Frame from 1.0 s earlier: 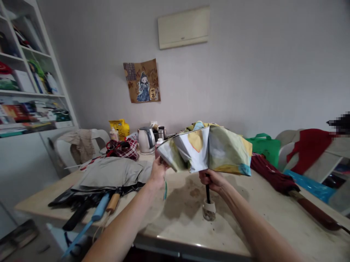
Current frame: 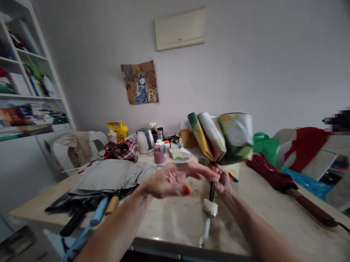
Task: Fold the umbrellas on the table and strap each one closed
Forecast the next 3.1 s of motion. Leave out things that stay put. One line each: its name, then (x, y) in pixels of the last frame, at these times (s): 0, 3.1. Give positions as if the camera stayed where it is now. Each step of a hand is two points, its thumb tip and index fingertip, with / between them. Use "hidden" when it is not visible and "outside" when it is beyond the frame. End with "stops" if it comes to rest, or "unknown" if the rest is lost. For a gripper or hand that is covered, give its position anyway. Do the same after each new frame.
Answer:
yellow, white and blue patterned folding umbrella: (217, 147) (233, 155)
left hand: (189, 185)/(204, 172) (211, 166)/(205, 166)
right hand: (214, 165)/(217, 172) (205, 169)/(207, 176)

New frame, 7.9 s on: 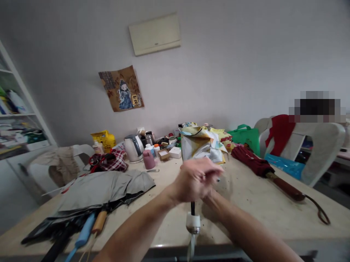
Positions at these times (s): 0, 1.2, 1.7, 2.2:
yellow, white and blue patterned folding umbrella: (200, 153) (199, 156) (199, 155) (194, 160)
left hand: (218, 173)/(226, 177) (194, 162)/(205, 156) (224, 183)/(225, 185) (191, 156)/(184, 148)

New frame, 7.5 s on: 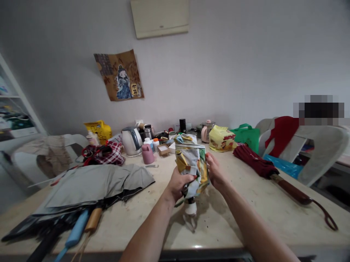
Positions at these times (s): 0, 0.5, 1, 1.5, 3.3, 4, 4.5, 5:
yellow, white and blue patterned folding umbrella: (191, 167) (191, 167) (204, 182) (206, 175) (194, 168) (195, 169) (191, 165) (201, 168)
left hand: (196, 178)/(195, 169) (205, 180)/(195, 161) (212, 202)/(211, 188) (214, 195)/(211, 179) (204, 180)/(196, 161) (204, 176)/(202, 162) unknown

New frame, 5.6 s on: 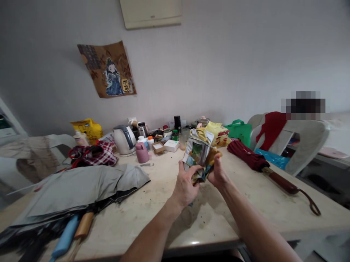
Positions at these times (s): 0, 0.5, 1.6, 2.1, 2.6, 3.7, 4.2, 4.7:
yellow, white and blue patterned folding umbrella: (200, 156) (210, 172) (196, 174) (200, 171) (198, 167) (187, 173) (195, 167) (189, 160)
left hand: (196, 183)/(202, 167) (210, 199)/(207, 180) (197, 186)/(207, 180) (206, 190)/(206, 172) unknown
right hand: (213, 152)/(203, 149) (212, 160)/(205, 158) (213, 158)/(201, 155) (197, 163)/(197, 153) (198, 155)/(198, 147) (198, 169)/(199, 171) (200, 159)/(206, 165) (202, 157)/(205, 162)

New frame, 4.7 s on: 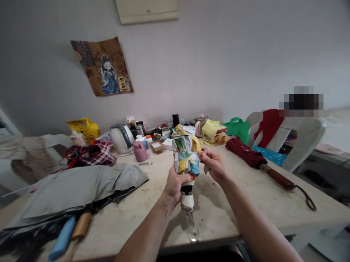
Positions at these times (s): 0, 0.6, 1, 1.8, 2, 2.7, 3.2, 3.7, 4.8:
yellow, white and blue patterned folding umbrella: (187, 159) (193, 160) (191, 157) (190, 157) (192, 161) (190, 156) (198, 156) (195, 155) (193, 154)
left hand: (194, 177)/(190, 165) (197, 180)/(202, 175) (200, 183)/(193, 166) (193, 186)/(194, 179) (189, 186)/(196, 181) (196, 176)/(189, 162) (195, 173)/(197, 167) (189, 173)/(193, 168) (203, 181)/(188, 159)
right hand: (199, 155)/(203, 159) (201, 157)/(203, 161) (200, 154)/(203, 159) (202, 158)/(206, 163) (203, 161)/(204, 164) (203, 154)/(204, 156) (209, 151)/(209, 155) (208, 151)/(211, 156) (190, 158)/(191, 156)

